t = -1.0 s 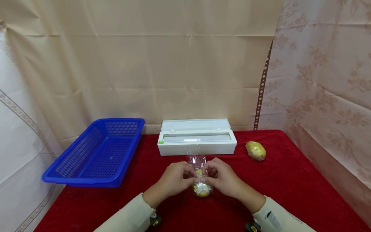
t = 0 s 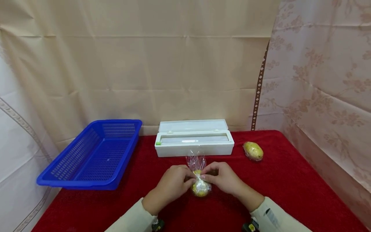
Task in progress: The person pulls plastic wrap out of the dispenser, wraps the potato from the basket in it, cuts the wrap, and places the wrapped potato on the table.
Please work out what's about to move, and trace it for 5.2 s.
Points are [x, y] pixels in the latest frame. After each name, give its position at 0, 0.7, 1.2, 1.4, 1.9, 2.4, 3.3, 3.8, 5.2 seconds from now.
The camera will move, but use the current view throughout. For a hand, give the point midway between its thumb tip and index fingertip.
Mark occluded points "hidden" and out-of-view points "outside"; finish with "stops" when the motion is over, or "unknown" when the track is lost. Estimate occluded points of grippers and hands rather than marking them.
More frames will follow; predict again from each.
left hand: [197, 180] [195, 187] [196, 188] [195, 187] [197, 185] [191, 183] [190, 180] [193, 182] [197, 179]
right hand: [201, 177] [204, 185] [206, 185] [206, 186] [206, 178] [209, 181] [213, 185] [206, 187] [202, 179]

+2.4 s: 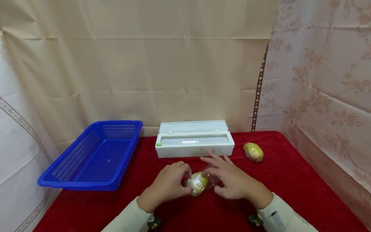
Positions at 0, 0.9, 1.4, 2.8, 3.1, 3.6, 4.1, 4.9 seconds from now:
left hand: [191, 183] [190, 180] [193, 183] [198, 180] stops
right hand: [209, 182] [213, 185] [206, 188] [202, 180] [201, 179] [202, 179] [200, 183] [201, 182]

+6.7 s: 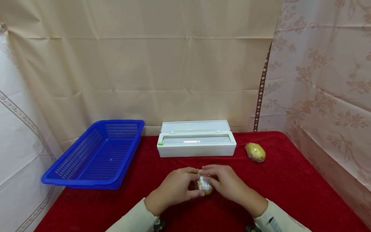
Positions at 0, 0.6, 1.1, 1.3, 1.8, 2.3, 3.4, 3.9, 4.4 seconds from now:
yellow potato in plastic wrap: [203, 184] [203, 183] [203, 180] [203, 177] [203, 177] [202, 176] [200, 178] stops
left hand: [203, 184] [201, 182] [201, 177] [200, 177] [201, 175] [201, 175] [196, 169] [196, 168] [197, 166]
right hand: [202, 176] [201, 180] [204, 177] [205, 174] [205, 178] [205, 176] [203, 170] [205, 168] [204, 167]

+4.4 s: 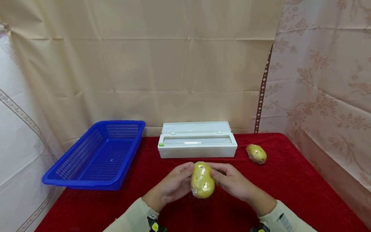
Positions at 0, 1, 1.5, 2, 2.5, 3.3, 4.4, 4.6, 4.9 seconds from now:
yellow potato in plastic wrap: [202, 180] [207, 170] [208, 169] [208, 170] [206, 168] [217, 160] [251, 147] [256, 145] [264, 142]
left hand: [198, 167] [204, 169] [205, 167] [203, 168] [199, 163] [211, 157] [243, 153] [248, 154] [248, 152]
right hand: [205, 168] [211, 160] [211, 158] [211, 159] [210, 163] [221, 154] [257, 141] [262, 139] [269, 136]

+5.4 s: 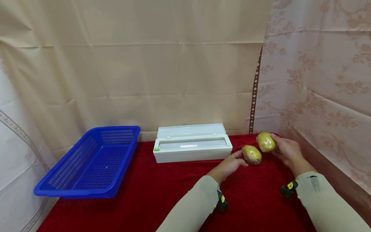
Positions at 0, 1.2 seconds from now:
yellow potato in plastic wrap: [266, 142] [266, 150]
left hand: [246, 157] [252, 163]
right hand: [271, 136] [275, 145]

